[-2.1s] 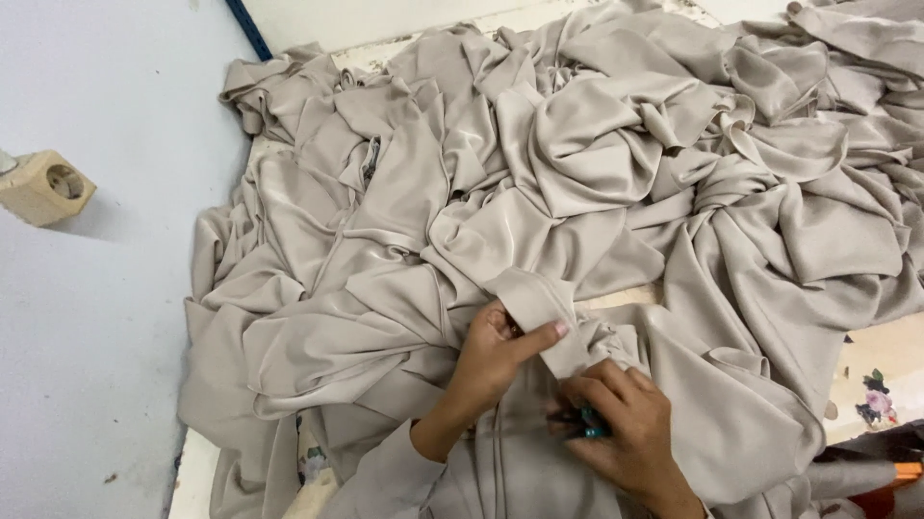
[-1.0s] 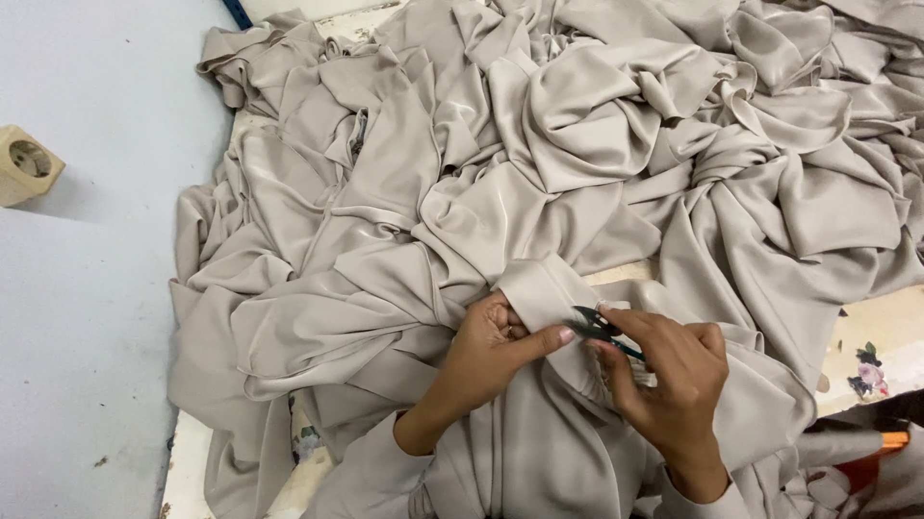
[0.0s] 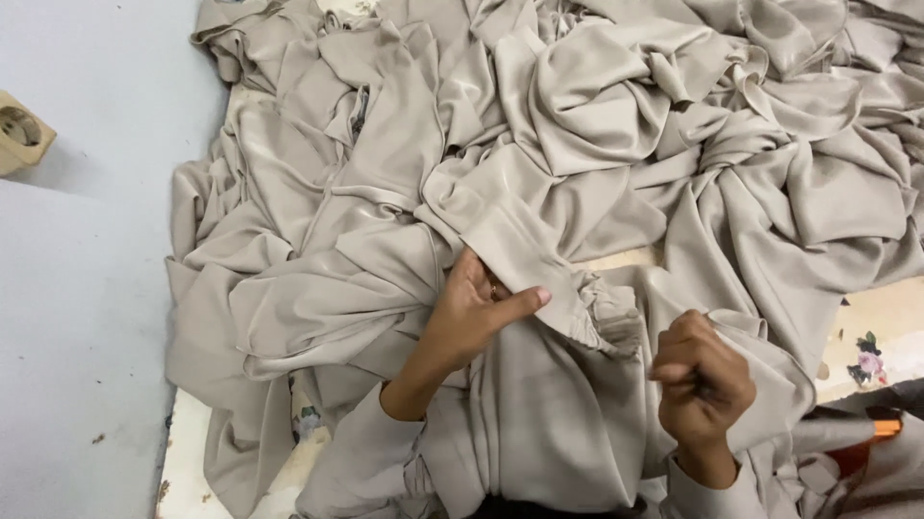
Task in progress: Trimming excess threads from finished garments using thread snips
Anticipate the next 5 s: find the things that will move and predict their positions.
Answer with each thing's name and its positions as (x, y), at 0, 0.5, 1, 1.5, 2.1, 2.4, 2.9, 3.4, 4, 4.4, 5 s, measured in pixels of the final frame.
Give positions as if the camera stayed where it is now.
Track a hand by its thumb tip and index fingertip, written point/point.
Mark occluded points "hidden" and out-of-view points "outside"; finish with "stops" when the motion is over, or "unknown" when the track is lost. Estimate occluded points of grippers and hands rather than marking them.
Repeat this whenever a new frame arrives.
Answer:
teal-handled thread snips: (703, 388) (586, 347) (578, 345) (621, 392) (604, 363) (661, 382) (613, 332) (656, 339) (683, 362) (619, 373) (604, 378)
beige garment with elastic waistband: (553, 382) (542, 388) (539, 390) (549, 395) (552, 402) (546, 391) (549, 394) (549, 396) (550, 398) (558, 393) (535, 400)
left hand: (544, 292)/(520, 238) (544, 298)/(517, 240) (544, 303)/(517, 244) (555, 322)/(537, 266) (565, 338)/(552, 269) (547, 323)/(531, 244) (547, 327)/(537, 259) (555, 337)/(549, 277) (537, 323)/(522, 256) (487, 352)/(480, 334) (568, 350)/(562, 314)
right hand: (677, 349)/(662, 387) (599, 346)/(600, 331) (611, 344)/(589, 335) (604, 357)/(597, 335) (609, 320)/(603, 312) (645, 335)/(635, 337) (609, 334)/(624, 318) (604, 354)/(655, 304) (634, 369)/(643, 348) (651, 324)/(628, 328) (572, 367)/(590, 334)

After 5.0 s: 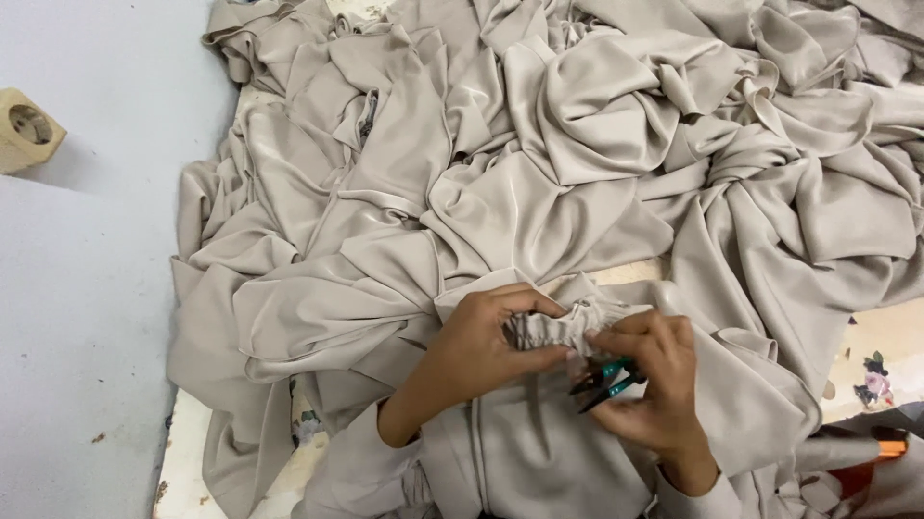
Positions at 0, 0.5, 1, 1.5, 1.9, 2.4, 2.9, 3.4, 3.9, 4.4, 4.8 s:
teal-handled thread snips: (606, 382) (688, 366) (709, 383) (723, 410) (678, 416) (626, 356) (630, 363) (710, 469) (668, 372) (669, 461) (654, 466)
beige garment with elastic waistband: (537, 404) (550, 414) (564, 410) (564, 413) (553, 408) stops
left hand: (571, 354)/(565, 318) (580, 384)/(583, 347) (551, 335)/(561, 311) (564, 330)/(572, 312) (550, 322)/(560, 304) (556, 326)/(566, 304) (559, 328)/(565, 303) (537, 309)/(553, 288) (574, 369)/(567, 310) (523, 352)/(525, 347) (563, 329)/(530, 351)
right hand: (574, 371)/(593, 338) (645, 333)/(639, 349) (663, 338)/(675, 340) (680, 351)/(667, 359) (597, 428)/(625, 371) (625, 348)/(642, 341) (629, 357)/(645, 343) (670, 452)/(656, 452) (608, 344)/(615, 340) (626, 411)/(623, 410) (590, 477)/(604, 431)

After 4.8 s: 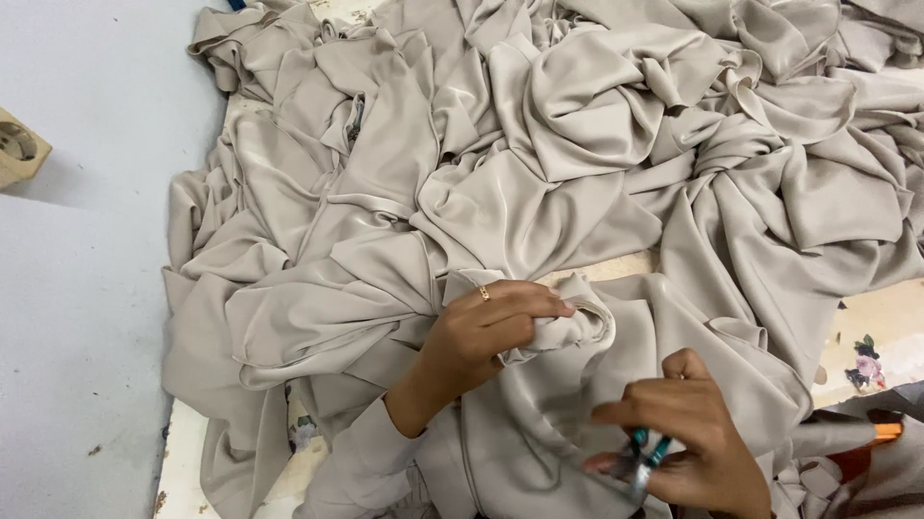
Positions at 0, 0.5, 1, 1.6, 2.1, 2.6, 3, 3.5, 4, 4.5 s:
teal-handled thread snips: (642, 458) (645, 408) (651, 433) (598, 351) (603, 369) (625, 443) (625, 459) (606, 459) (612, 426) (599, 406)
left hand: (547, 325)/(517, 347) (541, 331)/(509, 356) (512, 309)/(484, 342) (525, 324)/(492, 353) (525, 318)/(494, 353) (525, 318)/(499, 345) (513, 306)/(507, 331) (511, 313)/(487, 336) (514, 307)/(492, 335) (533, 322)/(509, 345)
right hand: (579, 471)/(593, 425) (583, 388)/(643, 346) (616, 455)/(641, 407) (599, 341)/(615, 339) (593, 366)/(623, 352) (567, 404)/(598, 383) (587, 410)/(580, 407) (593, 396)/(578, 398) (589, 364)/(599, 376) (580, 342)/(584, 343)

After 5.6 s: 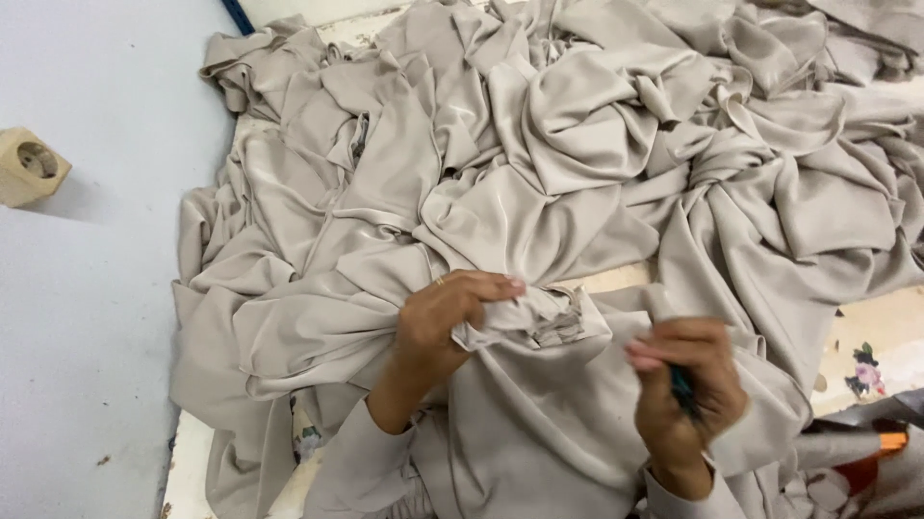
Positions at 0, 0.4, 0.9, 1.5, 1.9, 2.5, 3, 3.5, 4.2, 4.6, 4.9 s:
teal-handled thread snips: (681, 389) (700, 421) (628, 381) (643, 464) (616, 348) (640, 345) (636, 363) (671, 352) (609, 377) (640, 342) (647, 333)
beige garment with elastic waistband: (541, 399) (535, 393) (532, 398) (536, 405) (541, 408) (538, 405) (539, 411) (535, 403) (522, 398) (534, 404) (538, 403)
left hand: (523, 330)/(489, 328) (503, 291)/(464, 296) (511, 307)/(477, 301) (495, 356)/(508, 334) (491, 362)/(551, 311) (508, 335)/(493, 333) (563, 380)/(546, 307) (539, 334)/(519, 302) (511, 313)/(504, 286) (541, 353)/(557, 302) (545, 332)/(551, 343)
right hand: (640, 343)/(637, 350) (673, 373)/(656, 389) (565, 353)/(599, 325) (593, 417)/(592, 424) (587, 347)/(604, 345) (612, 341)/(621, 331) (575, 351)/(581, 335) (621, 332)/(627, 323) (574, 340)/(581, 320) (595, 327)/(589, 330) (600, 303)/(585, 309)

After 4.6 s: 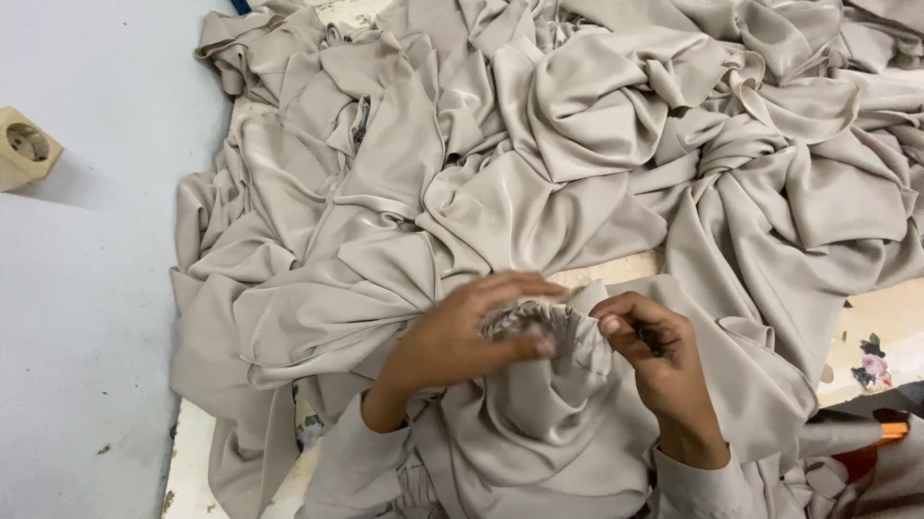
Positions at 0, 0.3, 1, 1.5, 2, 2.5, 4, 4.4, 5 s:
teal-handled thread snips: (650, 337) (659, 330) (687, 370) (709, 352) (682, 336) (646, 333) (712, 277) (688, 272) (612, 349)
beige garment with elastic waistband: (541, 399) (546, 399) (542, 433) (547, 413) (550, 398) (550, 394) (574, 373) (541, 359) (523, 369)
left hand: (553, 349)/(567, 296) (556, 328)/(560, 338) (561, 384)/(557, 272) (534, 329)/(533, 306) (526, 295)/(548, 302) (523, 291)/(540, 296) (522, 368)/(522, 308) (481, 333)/(454, 283) (489, 282)/(472, 247)
right hand: (603, 321)/(597, 325) (611, 298)/(595, 304) (634, 386)/(629, 400) (636, 353)/(624, 321) (635, 305)/(668, 288) (632, 334)/(648, 323) (693, 273)/(667, 229) (673, 265)/(651, 231) (552, 329)/(570, 288)

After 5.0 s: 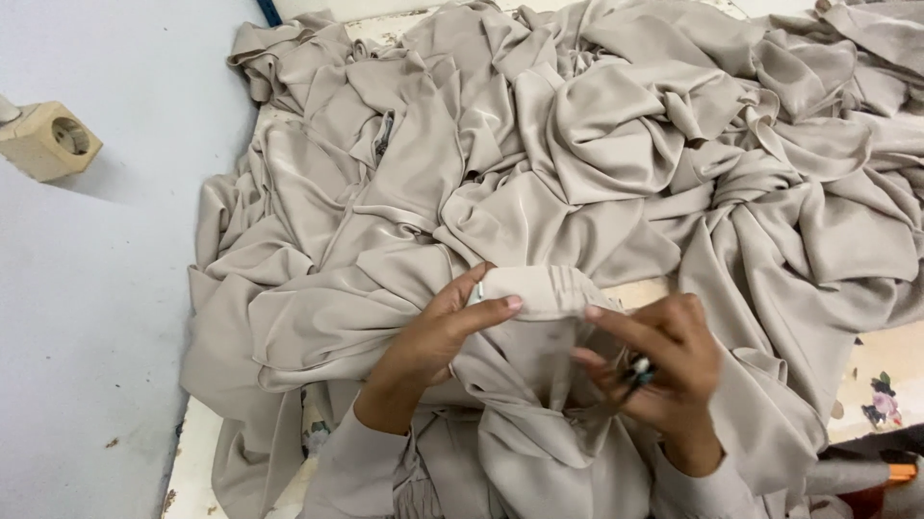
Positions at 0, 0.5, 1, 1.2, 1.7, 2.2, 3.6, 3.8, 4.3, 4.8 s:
teal-handled thread snips: (635, 373) (665, 402) (647, 462) (614, 408) (642, 333) (645, 337) (644, 375) (665, 386) (656, 392) (698, 378)
beige garment with elastic waistband: (541, 389) (551, 386) (556, 391) (555, 390) (537, 365) (552, 407) (554, 423) (549, 423) (554, 428) (543, 429)
left hand: (514, 301)/(494, 265) (504, 285)/(505, 269) (499, 265)/(561, 279) (491, 294)/(520, 284) (468, 273)/(431, 237) (589, 332)/(579, 345) (575, 386)/(573, 341) (577, 375)/(569, 314) (579, 374)/(582, 317) (577, 377)/(578, 328)
right hand: (575, 351)/(596, 312) (609, 373)/(616, 363) (602, 443)/(597, 422) (558, 379)/(570, 370) (582, 320)/(591, 328) (586, 314)/(624, 261) (590, 350)/(582, 352) (605, 358)/(604, 359) (579, 392)/(593, 335) (647, 345)/(654, 353)

